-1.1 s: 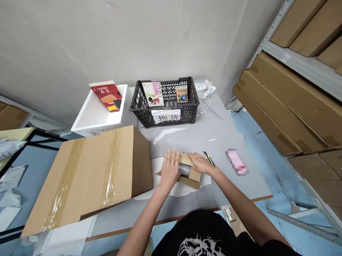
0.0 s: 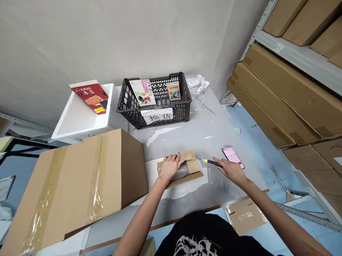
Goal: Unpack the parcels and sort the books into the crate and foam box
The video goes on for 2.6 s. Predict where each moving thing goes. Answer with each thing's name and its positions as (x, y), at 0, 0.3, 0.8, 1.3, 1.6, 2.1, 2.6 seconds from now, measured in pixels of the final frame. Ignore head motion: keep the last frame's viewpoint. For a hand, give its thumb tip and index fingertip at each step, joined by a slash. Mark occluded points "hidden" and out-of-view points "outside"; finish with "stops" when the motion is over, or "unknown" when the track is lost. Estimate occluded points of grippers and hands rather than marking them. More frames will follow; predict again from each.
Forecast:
small cardboard parcel box: (180, 169) (180, 169) (181, 171) (183, 171) (184, 174) (184, 174) (187, 183)
black and yellow utility knife: (212, 163) (204, 165) (210, 161) (211, 155) (214, 147) (201, 152) (204, 154)
left hand: (182, 162)/(180, 155) (181, 162)/(180, 155) (182, 163)/(181, 156) (182, 164)/(181, 156) (183, 166)/(181, 158) (182, 165)/(180, 159) (183, 163)/(178, 166)
right hand: (216, 166)/(213, 159) (209, 169)/(202, 162) (215, 165)/(207, 158) (218, 157)/(208, 152) (226, 146)/(216, 143) (205, 156)/(202, 149) (199, 173)/(198, 162)

